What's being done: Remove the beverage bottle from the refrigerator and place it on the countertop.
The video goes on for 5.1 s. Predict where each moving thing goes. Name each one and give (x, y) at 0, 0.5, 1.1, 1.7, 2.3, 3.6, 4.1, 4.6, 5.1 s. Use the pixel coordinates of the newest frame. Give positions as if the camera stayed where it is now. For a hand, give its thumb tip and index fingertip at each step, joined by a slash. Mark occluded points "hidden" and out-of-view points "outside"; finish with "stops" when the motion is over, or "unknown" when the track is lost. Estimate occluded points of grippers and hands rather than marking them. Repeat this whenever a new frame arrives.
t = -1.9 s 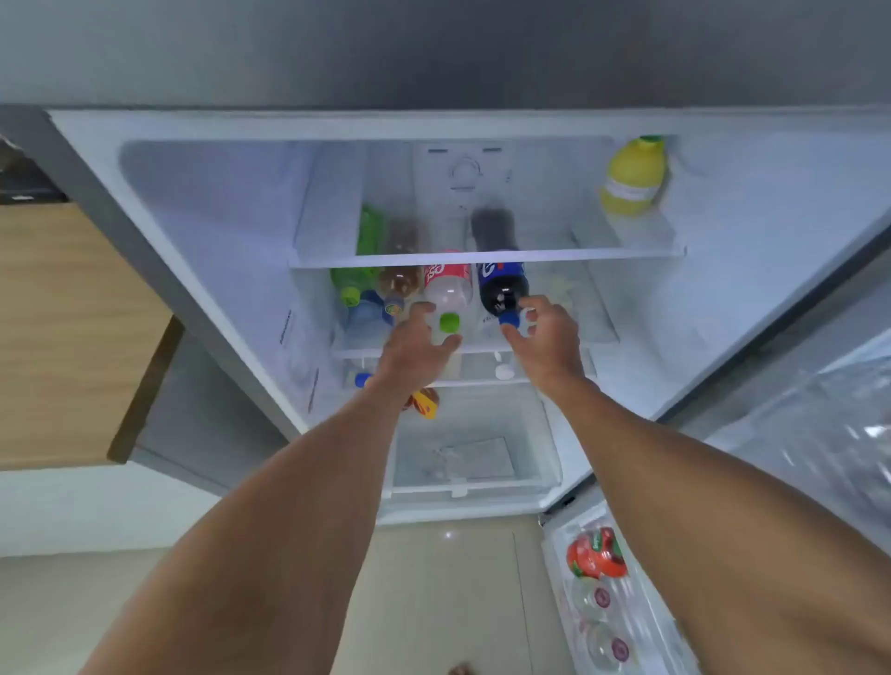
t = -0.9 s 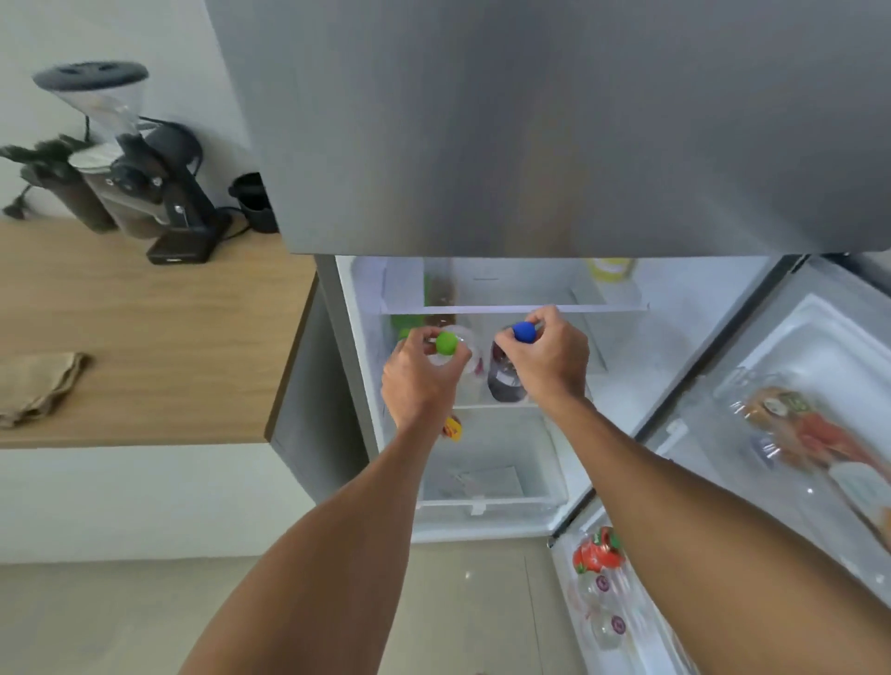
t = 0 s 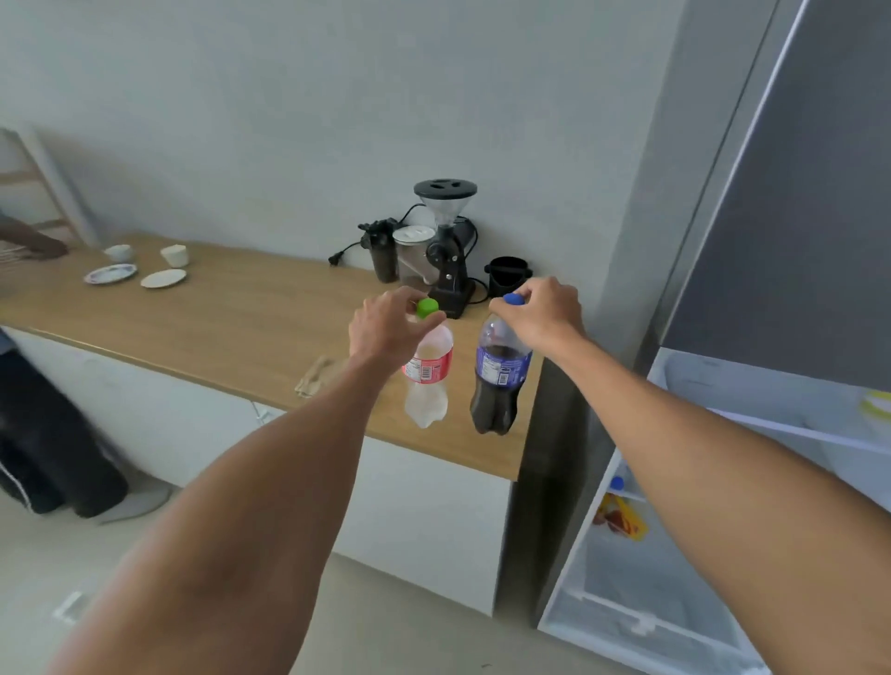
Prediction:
clear bottle with pink label and green cap: (429, 367) (441, 335) (440, 327) stops
cola bottle with blue label: (500, 372) (480, 338) (486, 322) stops
green tea bottle: (615, 398) (615, 398) (615, 398) (615, 398) (615, 398) (587, 553) (428, 394) (434, 370) (435, 366)
clear bottle with brown drink: (660, 409) (660, 409) (660, 409) (660, 409) (660, 409) (676, 568) (486, 399) (472, 375) (473, 377)
left hand: (446, 310)/(429, 300) (451, 278)/(440, 274) (463, 339)/(444, 312) (681, 483)/(674, 464) (641, 435)/(628, 416) (643, 477)/(606, 472) (451, 342)/(425, 338) (445, 321)/(425, 318) (400, 299)/(395, 307)
right hand: (494, 300)/(512, 313) (472, 277)/(485, 292) (507, 374)/(508, 361) (725, 494)/(724, 482) (665, 440)/(664, 427) (670, 489)/(689, 485) (478, 346)/(504, 349) (454, 316)/(480, 326) (426, 295)/(430, 296)

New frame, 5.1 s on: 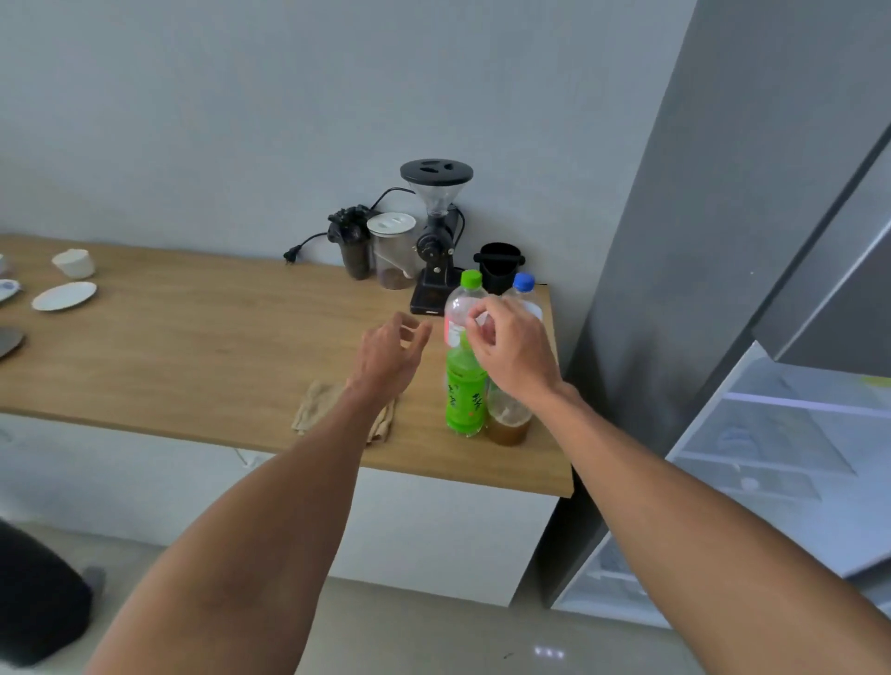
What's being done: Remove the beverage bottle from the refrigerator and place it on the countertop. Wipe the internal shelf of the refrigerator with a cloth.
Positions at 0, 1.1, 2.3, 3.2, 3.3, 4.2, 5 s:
beige cloth: (331, 411) (343, 426) (772, 506) (740, 444) (745, 444) (775, 424) (768, 416)
left hand: (430, 322)/(418, 329) (313, 425)/(323, 414) (757, 506)/(751, 487) (712, 430)/(693, 421) (714, 435)/(694, 421) (744, 452)/(711, 414) (746, 452)/(712, 413)
right hand: (473, 317)/(477, 318) (359, 410)/(354, 404) (831, 505)/(811, 476) (736, 447)/(725, 431) (735, 446)/(733, 428) (762, 430)/(762, 414) (757, 412)/(760, 399)

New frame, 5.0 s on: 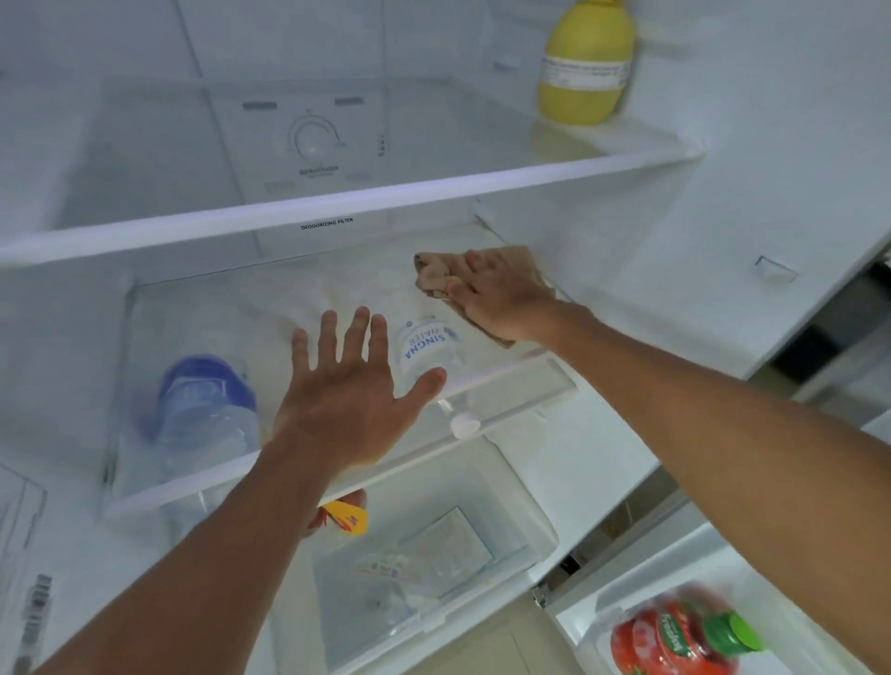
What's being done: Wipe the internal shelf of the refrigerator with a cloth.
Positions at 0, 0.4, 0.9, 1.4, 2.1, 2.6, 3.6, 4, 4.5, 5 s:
beige cloth: (477, 281) (460, 241) (497, 294) (490, 275) (457, 246) (435, 250) (390, 317) (365, 332) (400, 337) (485, 278)
left hand: (435, 372)/(375, 312) (435, 374)/(377, 312) (435, 371)/(376, 313) (434, 371)/(376, 313) (435, 369)/(380, 310) (337, 380)/(279, 323) (308, 387)/(271, 328) (264, 405)/(265, 363) (268, 407)/(270, 363) (271, 408)/(270, 365)
right hand: (453, 279)/(458, 256) (445, 242)/(445, 246) (468, 294)/(469, 272) (479, 272)/(471, 278) (431, 246)/(434, 250) (406, 251)/(412, 224) (365, 341)/(353, 301) (328, 363)/(317, 325) (383, 370)/(364, 330) (453, 292)/(447, 265)

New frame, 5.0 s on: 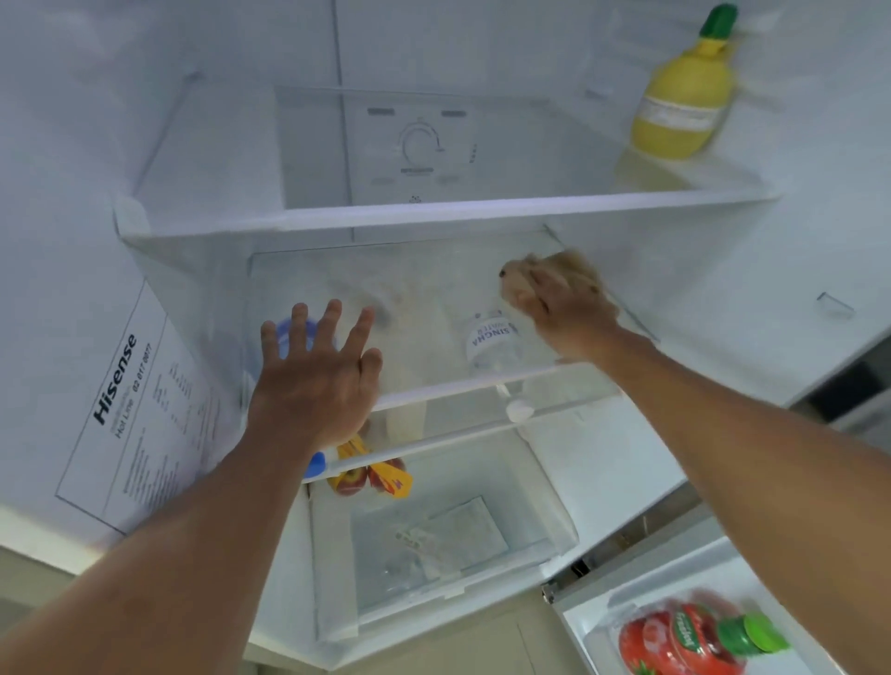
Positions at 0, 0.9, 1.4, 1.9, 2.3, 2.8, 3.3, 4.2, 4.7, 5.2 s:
beige cloth: (553, 283) (493, 271) (430, 257) (371, 272) (346, 270) (470, 276) (527, 287) (489, 326) (477, 355) hidden
left hand: (368, 368)/(358, 334) (367, 367)/(367, 324) (375, 358)/(353, 314) (359, 382)/(324, 345) (356, 384)/(322, 349) (356, 394)/(339, 354) (398, 356)/(380, 323) (480, 331)/(432, 331) (469, 346)/(446, 337) unknown
right hand: (523, 292)/(518, 267) (456, 271)/(455, 259) (386, 265)/(386, 244) (329, 297)/(322, 274) (314, 290)/(305, 263) (441, 297)/(429, 277) (490, 295)/(492, 271) (524, 304)/(539, 309) (550, 316)/(543, 300) unknown

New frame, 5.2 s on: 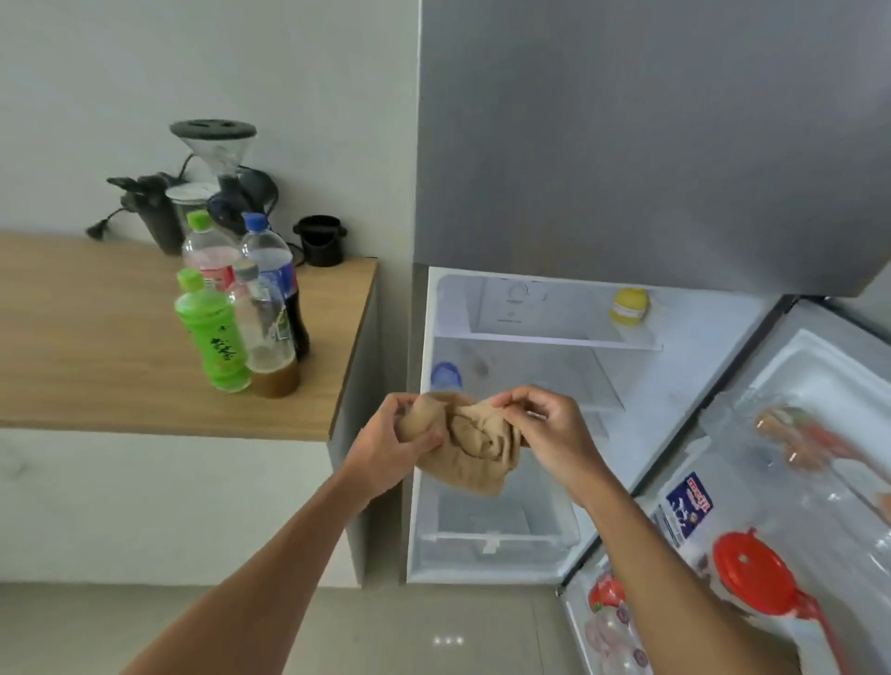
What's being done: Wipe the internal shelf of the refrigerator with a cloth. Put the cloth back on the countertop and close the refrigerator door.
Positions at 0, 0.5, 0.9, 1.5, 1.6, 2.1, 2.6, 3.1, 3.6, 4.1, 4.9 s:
beige cloth: (465, 438) (79, 462) (16, 386) (111, 378) (113, 378) (126, 377) stops
lower refrigerator door: (766, 501) (766, 501) (766, 501) (766, 501) (766, 501) (766, 501) (766, 501) (766, 501) (867, 654) (810, 637) (570, 520)
left hand: (446, 437)/(427, 406) (25, 469)/(36, 428) outside (74, 386)/(81, 364) (75, 386)/(83, 364) (53, 392)/(44, 370) (149, 404)/(147, 357) (658, 342)/(648, 272) (794, 300)/(797, 200) (679, 271)/(740, 185) (552, 240)/(597, 151)
right hand: (506, 412)/(495, 411) (151, 393)/(124, 396) (76, 339)/(52, 338) (147, 364)/(148, 355) (150, 367)/(152, 358) (125, 388)/(136, 367) (227, 409)/(253, 372) (811, 466)/(813, 411) outside outside (777, 396)/(757, 352)

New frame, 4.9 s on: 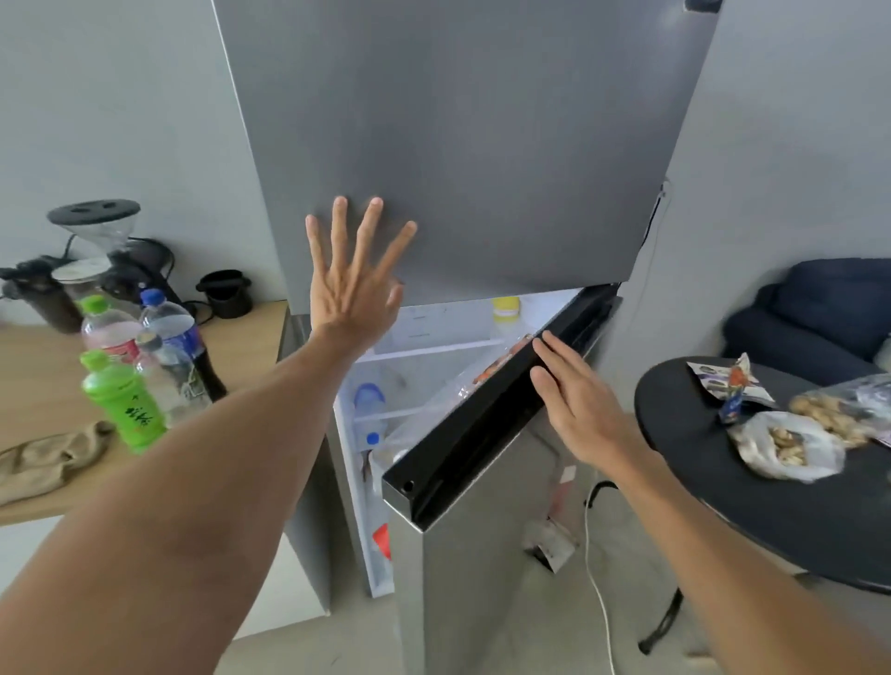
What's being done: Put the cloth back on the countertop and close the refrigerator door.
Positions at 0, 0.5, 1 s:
lower refrigerator door: (487, 494) (460, 449) (467, 429)
left hand: (392, 281)/(404, 217) (373, 282)/(388, 219) (379, 338)/(365, 284)
right hand: (539, 367)/(537, 338) (458, 354)/(477, 317) (436, 357)/(465, 308)

